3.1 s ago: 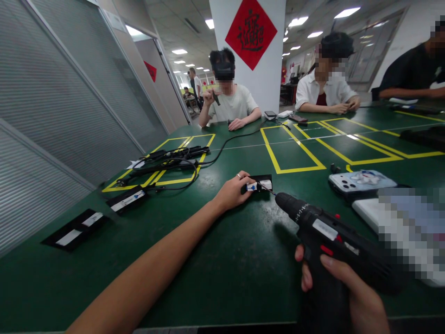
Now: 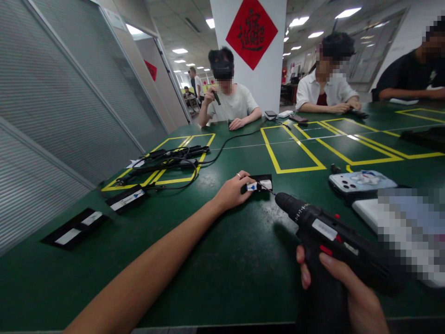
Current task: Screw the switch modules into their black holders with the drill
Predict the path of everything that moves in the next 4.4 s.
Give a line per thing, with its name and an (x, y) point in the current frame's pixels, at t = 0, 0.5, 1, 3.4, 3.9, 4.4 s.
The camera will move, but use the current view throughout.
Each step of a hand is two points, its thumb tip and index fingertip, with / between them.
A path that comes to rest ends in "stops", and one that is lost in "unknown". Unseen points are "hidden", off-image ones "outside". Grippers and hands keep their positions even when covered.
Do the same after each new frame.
black cordless drill: (332, 243) (333, 244) (333, 244) hidden (322, 268) (326, 258)

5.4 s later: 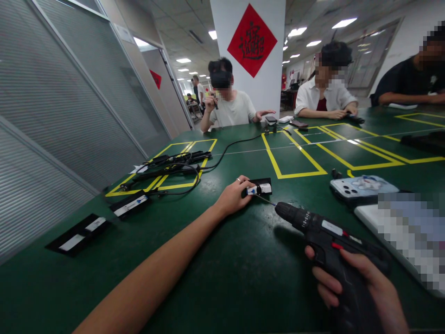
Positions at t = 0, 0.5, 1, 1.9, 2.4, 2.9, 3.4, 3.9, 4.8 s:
black cordless drill: (337, 244) (340, 245) (338, 245) (336, 246) (341, 259) (332, 271) (332, 258) (332, 253) (332, 254)
right hand: (340, 248)/(314, 252) (342, 254)/(322, 254) (338, 256)/(323, 258) (335, 256)/(322, 262) (336, 272)/(310, 272) (317, 286)/(303, 284) (317, 267)/(303, 279) (323, 266)/(307, 267) (324, 267)/(307, 264)

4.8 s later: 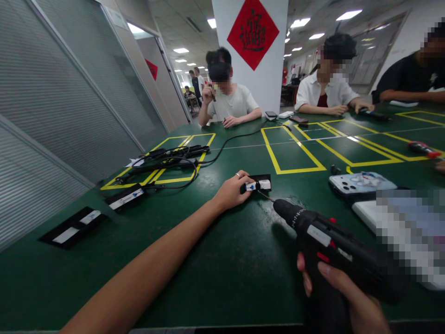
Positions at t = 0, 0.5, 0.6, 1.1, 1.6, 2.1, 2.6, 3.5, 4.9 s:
right hand: (322, 261)/(304, 258) (324, 265)/(308, 268) (325, 265)/(307, 268) (324, 261)/(306, 264) (323, 262)/(305, 255) (322, 261)/(305, 262) stops

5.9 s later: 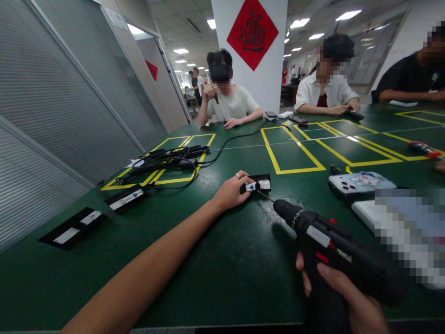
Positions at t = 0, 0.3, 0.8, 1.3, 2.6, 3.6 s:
right hand: (322, 266)/(306, 257) (321, 263)/(304, 259) (321, 261)/(302, 260) (321, 263)/(303, 261) (321, 261)/(303, 257) (325, 260)/(308, 268)

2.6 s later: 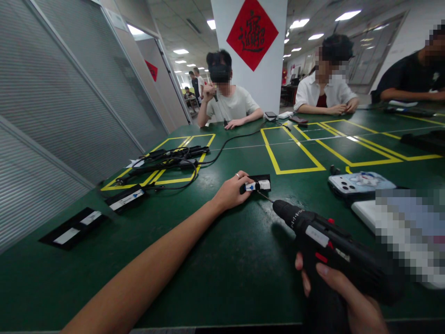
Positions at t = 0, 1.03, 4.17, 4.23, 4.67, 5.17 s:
black cordless drill: (328, 249) (328, 249) hidden hidden (276, 231) (286, 228)
left hand: (251, 191)/(255, 184) (250, 191)/(255, 184) (262, 198)/(261, 179) (263, 198)/(262, 179) (259, 195)/(258, 181) (260, 194)/(259, 181)
right hand: (321, 261)/(302, 257) (324, 260)/(308, 268) unknown

